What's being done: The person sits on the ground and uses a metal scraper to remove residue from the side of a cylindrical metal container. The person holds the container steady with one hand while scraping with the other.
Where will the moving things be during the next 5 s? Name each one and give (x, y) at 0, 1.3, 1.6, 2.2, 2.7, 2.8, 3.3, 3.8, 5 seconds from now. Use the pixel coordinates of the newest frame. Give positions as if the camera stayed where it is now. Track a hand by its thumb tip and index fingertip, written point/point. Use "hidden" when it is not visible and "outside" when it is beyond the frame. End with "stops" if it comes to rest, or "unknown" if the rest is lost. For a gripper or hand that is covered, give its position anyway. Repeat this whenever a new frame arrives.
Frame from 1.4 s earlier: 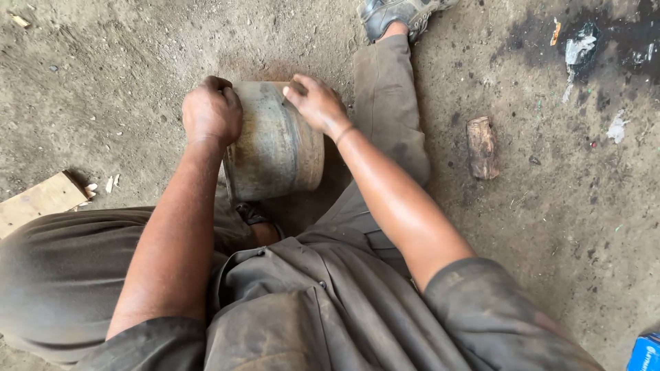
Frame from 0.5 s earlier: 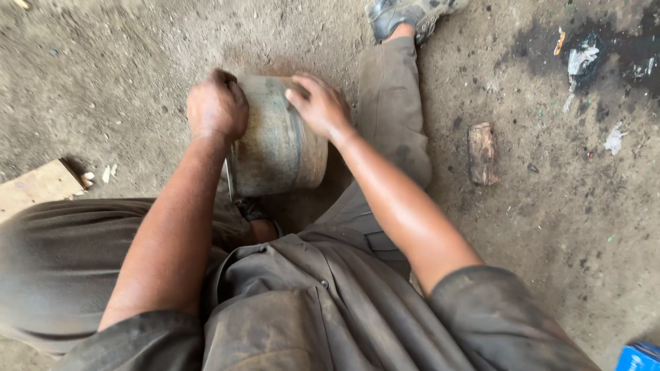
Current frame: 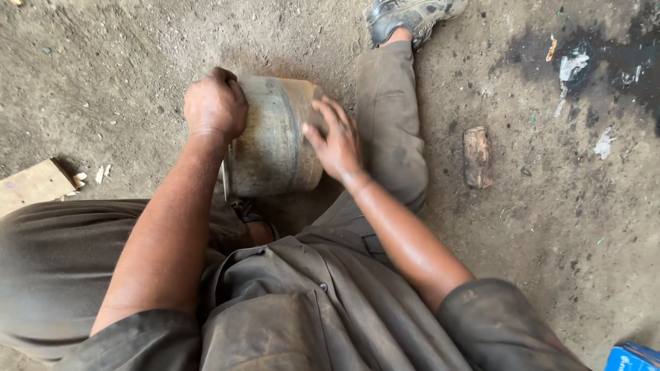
flat gray-brown scraper: (315, 113) (315, 94) (323, 101) (321, 101) (326, 112) (323, 102) (323, 98) (323, 92) (332, 128)
left hand: (230, 83)/(230, 83) (224, 80)/(226, 79) (228, 81)/(230, 82) (228, 81)/(231, 82) (228, 79)/(230, 81) (228, 80)/(229, 81) (231, 80)/(231, 82) (232, 80)/(231, 80) (230, 75)/(211, 73)
right hand: (303, 123)/(315, 100) (304, 99)/(317, 82) (311, 102)/(324, 89) (310, 100)/(318, 90) (314, 109)/(323, 99) (312, 101)/(321, 91) (310, 96)/(320, 90) (313, 89)/(322, 84) (318, 120)/(327, 116)

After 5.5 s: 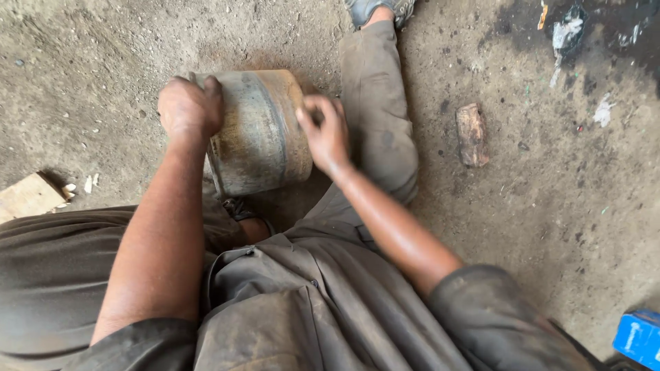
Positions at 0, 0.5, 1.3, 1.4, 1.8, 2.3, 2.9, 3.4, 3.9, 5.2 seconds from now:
rusty cylindrical metal container: (256, 132) (254, 129) (256, 130) (255, 128) (254, 129) (255, 130) (252, 130) (242, 123) (250, 125) (254, 132)
flat gray-brown scraper: (315, 113) (309, 100) (307, 99) (302, 89) (303, 94) (305, 95) (354, 63) (330, 89) (300, 103) (293, 112)
left hand: (212, 81)/(191, 101) (212, 80)/(195, 97) (211, 81)/(195, 98) (211, 81)/(194, 99) (212, 81)/(192, 98) (214, 81)/(199, 98) (207, 74)/(197, 95) (200, 70)/(178, 82) (206, 69)/(182, 80) (212, 77)/(192, 85)
right hand: (297, 112)/(306, 105) (296, 103)/(302, 98) (298, 104)/(301, 100) (293, 92)/(296, 89) (298, 112)/(299, 107) (295, 114)/(297, 109) (360, 61)/(375, 38) (338, 85)/(339, 85) (310, 109)/(315, 91) (290, 134)/(296, 108)

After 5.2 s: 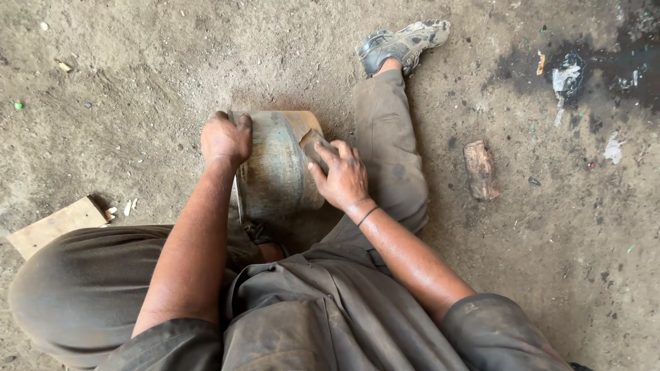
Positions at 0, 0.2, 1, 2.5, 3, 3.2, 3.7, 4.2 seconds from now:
right hand: (311, 169)/(318, 146) (313, 167)/(320, 145) (315, 152)/(315, 140) (312, 159)/(316, 142) (313, 156)/(314, 138) (315, 167)/(319, 148) (303, 191)/(322, 149) (303, 190)/(321, 144)

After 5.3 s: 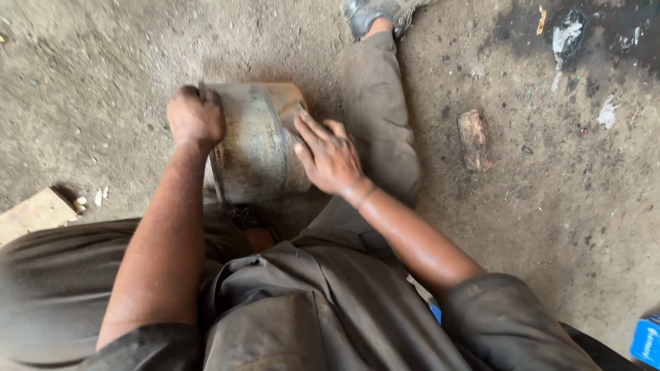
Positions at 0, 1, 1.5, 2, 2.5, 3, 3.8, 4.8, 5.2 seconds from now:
rusty cylindrical metal container: (259, 141) (257, 142) (258, 136) (258, 139) (255, 135) (252, 132) (272, 146) (279, 147) (271, 137)
flat gray-brown scraper: (296, 120) (292, 135) (295, 128) (297, 125) (297, 117) (290, 102) (339, 107) (339, 105) (313, 118)
left hand: (209, 91)/(204, 104) (204, 93)/(201, 105) (202, 89)/(201, 99) (203, 85)/(200, 94) (204, 83)/(203, 96) (200, 84)/(198, 94) (260, 109)/(242, 82) (328, 131)/(302, 102) (275, 97)/(244, 80)
right hand: (298, 142)/(300, 117) (300, 158)/(298, 131) (298, 157)/(301, 124) (298, 150)/(301, 119) (296, 140)/(300, 110) (293, 132)/(298, 99) (346, 108)/(335, 109) (343, 108)/(336, 110) (317, 140)/(316, 115)

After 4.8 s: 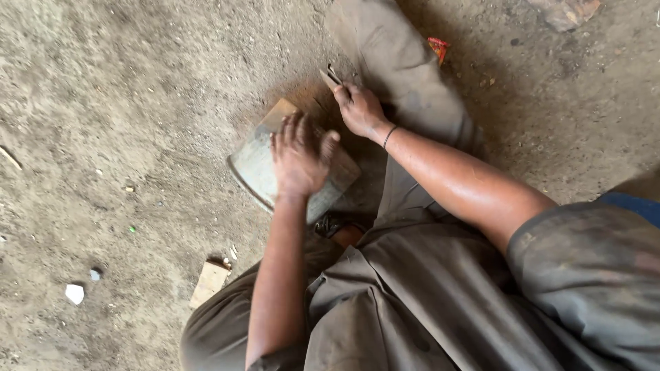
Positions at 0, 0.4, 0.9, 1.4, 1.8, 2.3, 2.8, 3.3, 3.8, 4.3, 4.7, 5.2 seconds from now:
rusty cylindrical metal container: (292, 165) (286, 157) (269, 153) (271, 154) (281, 156) (282, 150) (276, 149) stops
flat gray-brown scraper: (332, 80) (304, 119) (299, 119) (293, 115) (302, 119) (285, 106) (268, 91) (263, 94) (261, 93) (262, 95) (295, 109) (278, 107)
left hand: (321, 123)/(290, 110) (262, 126)/(238, 126) (219, 123)/(224, 130) (231, 167)/(250, 173) (233, 160)/(245, 170) (227, 150)/(230, 159) (225, 150)/(226, 158) (222, 152)/(230, 159) (222, 154)/(232, 162) stops
right hand: (335, 82)/(337, 85) (320, 136)/(307, 113) (306, 149)/(296, 118) (303, 143)/(289, 108) (308, 150)/(299, 123) (299, 127)/(286, 108) (273, 103)/(269, 88) (267, 102)/(265, 90) (265, 102)/(265, 93) (268, 104)/(267, 95) (301, 130)/(296, 120) (293, 137)/(278, 109)

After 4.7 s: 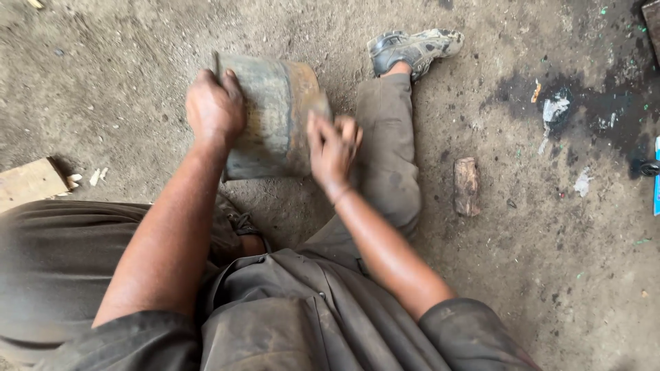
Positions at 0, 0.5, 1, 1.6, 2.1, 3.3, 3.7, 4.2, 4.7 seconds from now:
flat gray-brown scraper: (320, 111) (315, 97) (313, 88) (309, 122) (308, 125) (314, 109) (312, 140) (323, 108) (326, 99)
left hand: (227, 74)/(224, 91) (223, 74)/(220, 88) (222, 73)/(219, 82) (229, 69)/(225, 84) (235, 62)/(232, 83) (232, 67)/(232, 87) stops
right hand: (309, 129)/(310, 118) (301, 127)/(312, 98) (279, 129)/(309, 83) (281, 155)/(299, 109) (269, 166)/(300, 116) (282, 150)/(307, 106) (280, 171)/(306, 122) (288, 137)/(318, 94) (290, 128)/(322, 85)

